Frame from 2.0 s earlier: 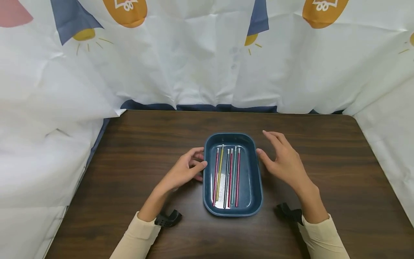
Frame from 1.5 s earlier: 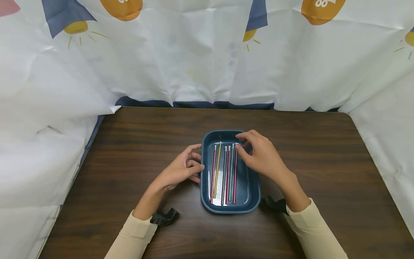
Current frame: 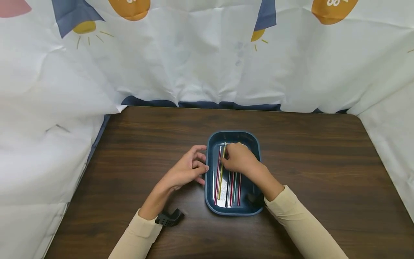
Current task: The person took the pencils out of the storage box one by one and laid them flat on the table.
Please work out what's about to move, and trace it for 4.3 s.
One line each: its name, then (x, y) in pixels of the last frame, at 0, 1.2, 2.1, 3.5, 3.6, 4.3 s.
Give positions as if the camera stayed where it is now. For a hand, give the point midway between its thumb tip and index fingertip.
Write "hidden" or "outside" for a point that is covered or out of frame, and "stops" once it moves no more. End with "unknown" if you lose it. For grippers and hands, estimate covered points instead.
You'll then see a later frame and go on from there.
yellow pencil: (222, 171) (226, 172) (231, 165) (260, 148) (262, 148) (276, 146)
right hand: (217, 162) (215, 157) (217, 154) (253, 138) (255, 138) (271, 135)

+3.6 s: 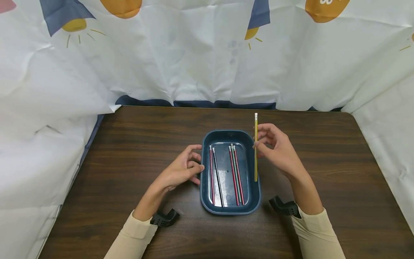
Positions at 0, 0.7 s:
yellow pencil: (256, 147) (270, 145)
right hand: (250, 137) (266, 134)

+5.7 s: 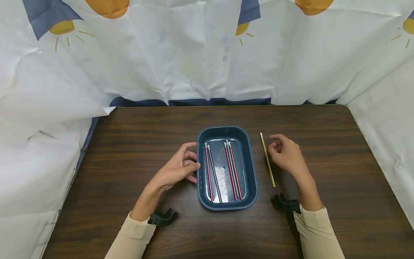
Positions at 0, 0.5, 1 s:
right hand: (266, 144) (262, 141) (252, 140)

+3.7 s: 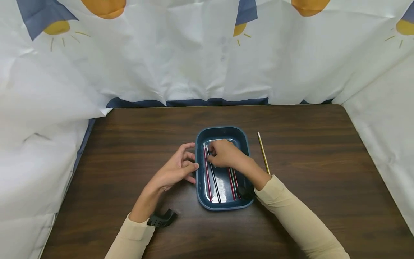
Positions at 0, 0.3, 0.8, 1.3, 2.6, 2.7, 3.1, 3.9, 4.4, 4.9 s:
dark blue striped pencil: (213, 174) (214, 174) (215, 172) (218, 171) (226, 158) (227, 157) (231, 155) (246, 151) (258, 147) (263, 146)
right hand: (202, 157) (202, 161) (202, 160) (204, 159) (214, 145) (216, 144) (222, 143) (238, 138) (252, 133) (259, 132)

